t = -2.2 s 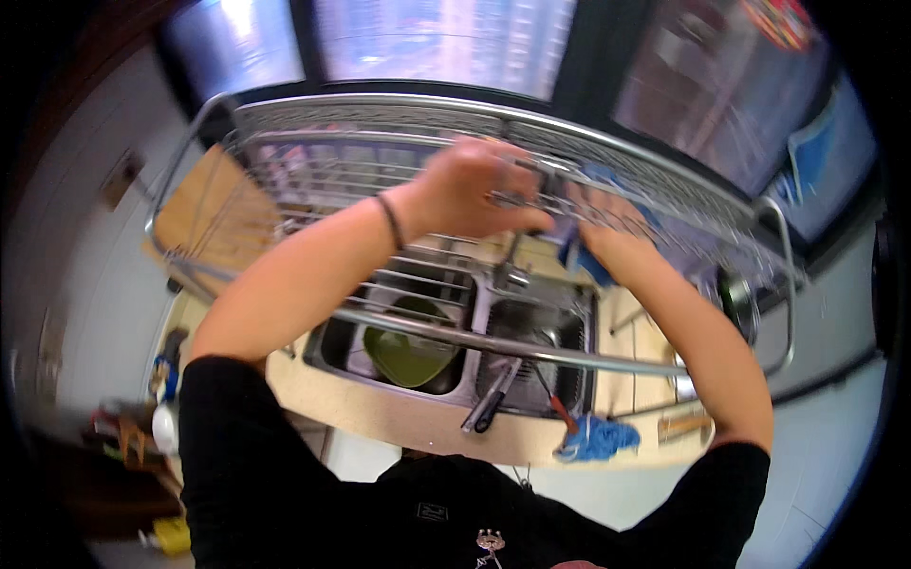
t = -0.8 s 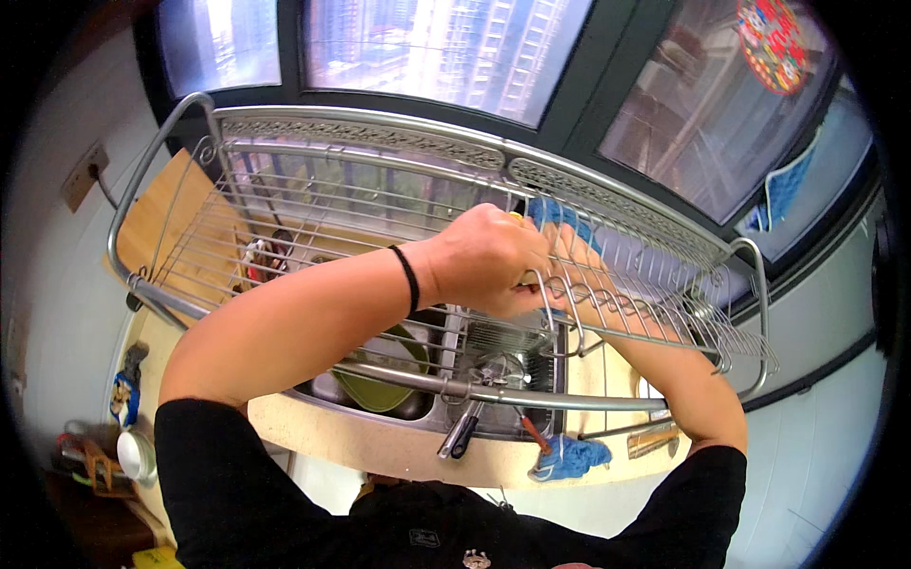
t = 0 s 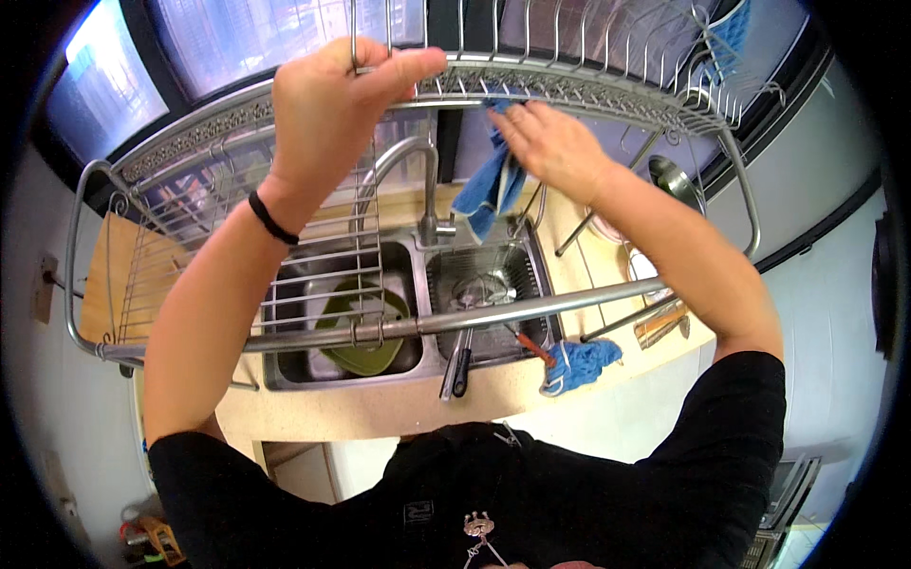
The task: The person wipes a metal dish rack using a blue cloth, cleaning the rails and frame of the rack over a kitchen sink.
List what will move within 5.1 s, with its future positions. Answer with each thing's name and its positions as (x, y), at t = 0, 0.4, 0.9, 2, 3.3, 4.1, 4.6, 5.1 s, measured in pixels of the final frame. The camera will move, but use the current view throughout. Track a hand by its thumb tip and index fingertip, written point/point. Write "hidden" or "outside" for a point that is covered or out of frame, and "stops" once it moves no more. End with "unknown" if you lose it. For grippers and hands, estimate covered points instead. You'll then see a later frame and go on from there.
blue cleaning cloth: (490, 182) (576, 170) (582, 174) (574, 160) (602, 140) (475, 120) (472, 119) (404, 136)
wire plate rack insert: (576, 60) (578, 75) (580, 82) (576, 82) (593, 62) (581, 62) stops
left hand: (423, 64)/(403, 80) (415, 61)/(406, 72) (411, 69)/(398, 75) (431, 57)/(410, 83) (443, 42)/(419, 77) (446, 51)/(412, 96) (449, 56)/(419, 85) (433, 61)/(403, 83)
right hand: (524, 144)/(494, 114) (640, 155)/(621, 125) (653, 148)/(640, 119) (595, 116)/(598, 107) (651, 128)/(645, 131) (481, 141)/(462, 103) (501, 137)/(468, 106) (419, 140)/(412, 127)

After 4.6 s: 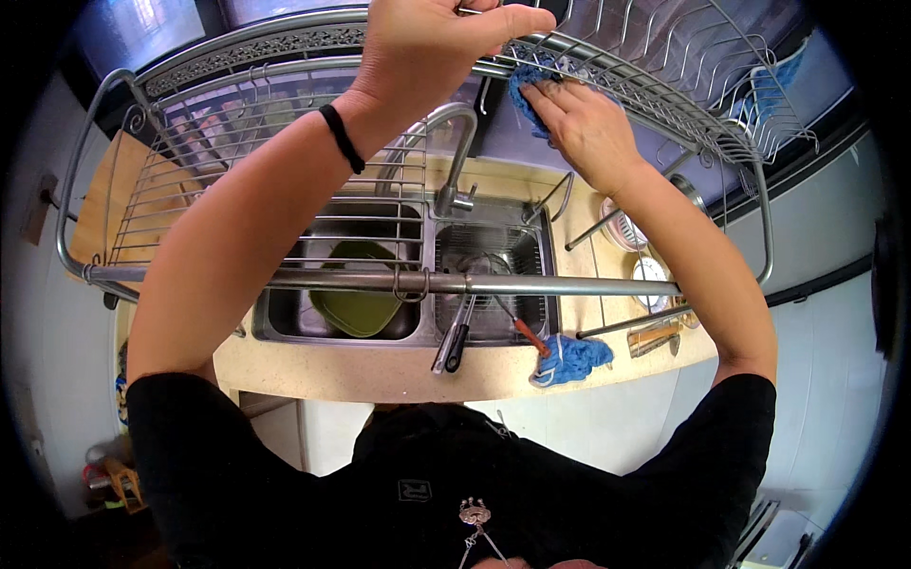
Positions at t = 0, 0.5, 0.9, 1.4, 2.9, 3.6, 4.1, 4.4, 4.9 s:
blue cleaning cloth: (527, 97) (457, 98) (455, 73) (447, 91) (625, 166) (539, 163) (516, 155) (477, 147) (629, 162)
wire plate rack insert: (662, 68) (661, 70) (660, 45) (661, 48) (649, 67) (661, 65) (656, 73) (655, 80) (634, 73)
left hand: (542, 28)/(503, 48) (524, 29)/(485, 42) outside/(481, 30) (498, 6)/(466, 34) outside/(458, 30) (494, 3)/(496, 7) outside/(470, 27) outside/(460, 39) outside/(452, 30)
right hand: (551, 121)/(526, 84) (471, 105)/(467, 91) (475, 107)/(458, 77) (475, 105)/(455, 76) (661, 160)/(660, 148) (561, 125)/(562, 112) (484, 102)/(479, 88) (490, 99)/(477, 72) (665, 151)/(665, 141)

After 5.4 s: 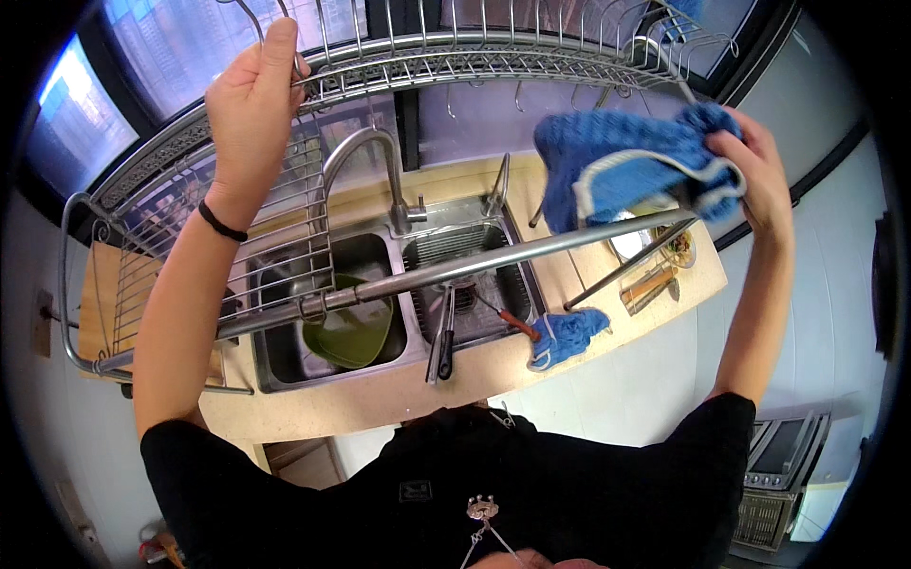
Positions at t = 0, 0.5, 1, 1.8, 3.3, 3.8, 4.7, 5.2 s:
blue cleaning cloth: (638, 168) (580, 241) (351, 287) (585, 250) (591, 105) (589, 99) (571, 94) (558, 85)
wire plate rack insert: (498, 36) (499, 32) (506, 33) (487, 25) (458, 17) (498, 48) (466, 12) (465, 19)
left hand: (285, 24)/(302, 68) (288, 25)/(305, 71) (281, 22)/(297, 71) (251, 24)/(274, 75) (236, 50)/(240, 33) (283, 112)/(302, 64) (325, 97)/(314, 62) (333, 95)/(323, 60)
right hand: (707, 141)/(690, 132) (631, 240)/(608, 193) (377, 299)/(366, 269) (609, 286)/(620, 268) (596, 125)/(616, 99) (591, 106)/(593, 98) (571, 108)/(583, 92) (560, 90)/(570, 73)

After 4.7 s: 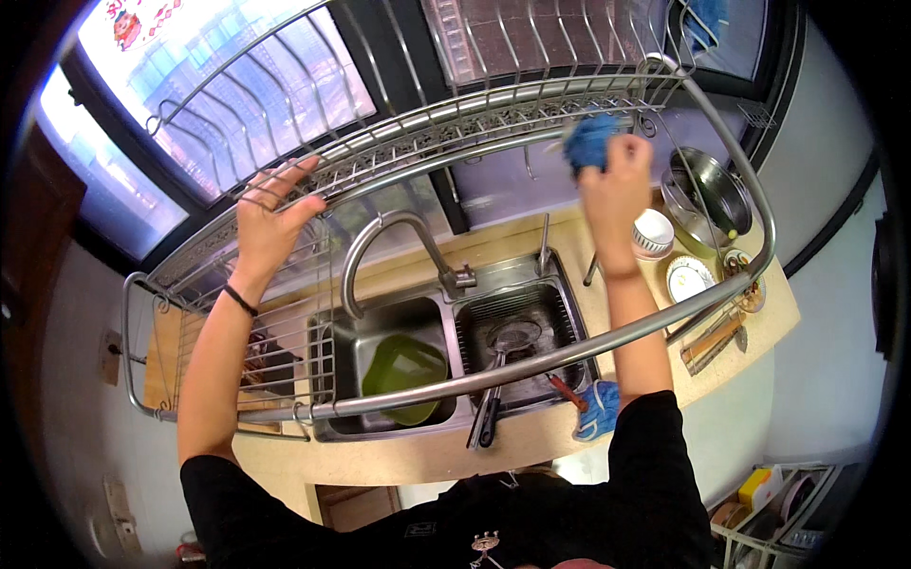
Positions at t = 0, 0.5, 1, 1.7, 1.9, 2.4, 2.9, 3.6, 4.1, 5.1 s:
blue cleaning cloth: (589, 145) (567, 141) (550, 148) (593, 145) (617, 133) (492, 160) (490, 160) (441, 185) (379, 200) (446, 197)
wire plate rack insert: (448, 78) (444, 91) (454, 89) (449, 91) (455, 85) (460, 82) (460, 74) (450, 64) (432, 70) (444, 68)
left hand: (324, 202)/(311, 166) (329, 202)/(316, 165) (332, 198)/(321, 156) (332, 202)/(315, 165) (337, 199)/(319, 160) (333, 200)/(322, 158) (345, 199)/(322, 159) (342, 186)/(328, 151) (342, 167)/(344, 158) (345, 171)/(340, 160)
right hand: (592, 163)/(602, 141) (572, 147)/(578, 123) (567, 163)/(560, 149) (606, 155)/(602, 145) (617, 156)/(617, 143) (526, 179)/(518, 164) (523, 182)/(517, 167) (471, 189)/(463, 177) (404, 206)/(387, 189) (452, 182)/(460, 151)

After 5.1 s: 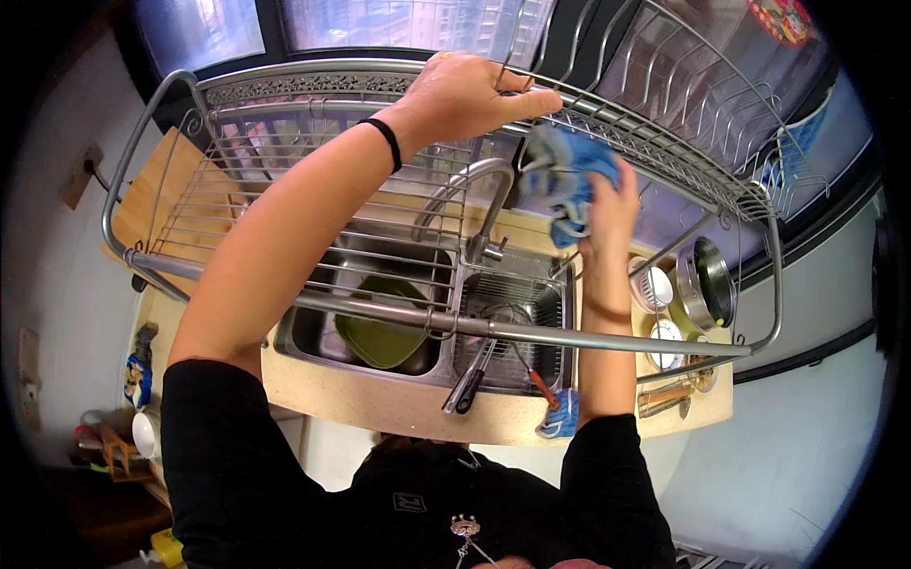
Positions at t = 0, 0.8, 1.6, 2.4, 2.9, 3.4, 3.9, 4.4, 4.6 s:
blue cleaning cloth: (569, 178) (621, 179) (648, 269) (596, 170) (540, 159) (623, 173) (685, 211) (686, 209) (640, 180)
wire plate rack insert: (672, 107) (665, 120) (675, 117) (672, 115) (666, 115) (646, 115) (633, 107) (633, 105) (643, 113)
left hand: (548, 110)/(521, 94) (535, 103)/(512, 86) (545, 105)/(521, 90) (540, 107)/(515, 91) (529, 104)/(515, 89) (511, 93)/(502, 85) (500, 94)/(499, 81) (504, 96)/(500, 81) (518, 94)/(509, 83)
right hand: (585, 171)/(600, 152) (645, 193)/(645, 180) (686, 249)/(674, 231) (587, 181)/(597, 155) (563, 177)/(565, 153) (634, 198)/(638, 173) (683, 229)/(694, 212) (683, 218)/(688, 206) (637, 196)/(641, 180)

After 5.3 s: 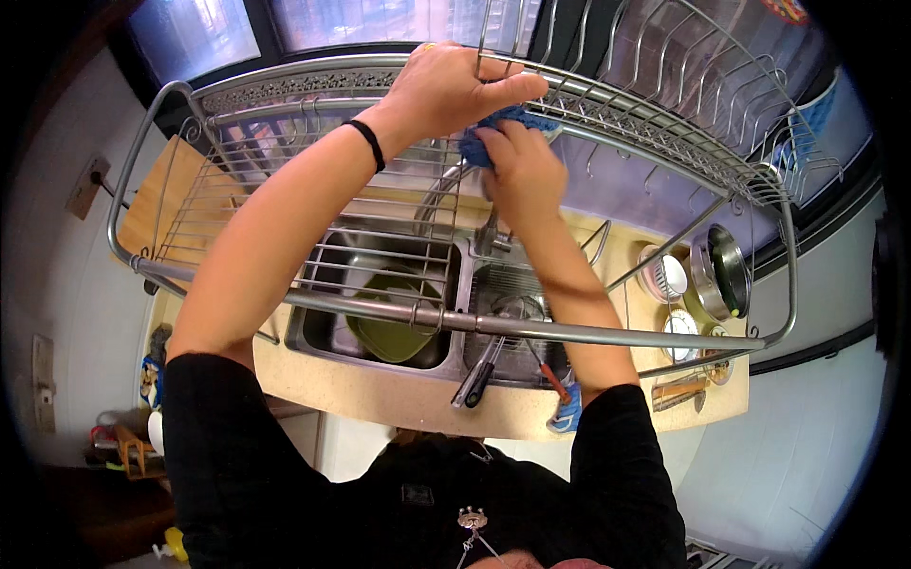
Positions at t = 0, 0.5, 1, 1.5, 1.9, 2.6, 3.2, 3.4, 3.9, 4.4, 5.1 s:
blue cleaning cloth: (491, 137) (467, 189) (454, 206) (589, 333) (676, 364) (693, 209) (699, 203) (693, 209) (623, 280) (640, 263) (647, 256)
wire plate rack insert: (672, 88) (664, 83) (664, 89) (639, 97) (635, 86) (618, 86) (628, 88) (629, 98) (636, 107) (634, 108) (655, 111)
left hand: (534, 91)/(510, 81) (543, 97)/(506, 81) (541, 96)/(514, 77) (498, 74)/(493, 64) (496, 74)/(490, 63) (491, 77)/(483, 67) (497, 78)/(489, 67) (491, 79)/(484, 70) (494, 74)/(490, 64) (491, 76)/(490, 64) (507, 83)/(497, 68)
right hand: (498, 163)/(488, 136) (487, 220)/(451, 204) (487, 259)/(451, 245) (604, 309)/(565, 288) (693, 330)/(681, 319) (694, 201)/(709, 204) (704, 200)/(715, 201) (692, 206)/(707, 208) (633, 276)/(644, 275) (640, 249)/(648, 256) (651, 258)/(665, 263)

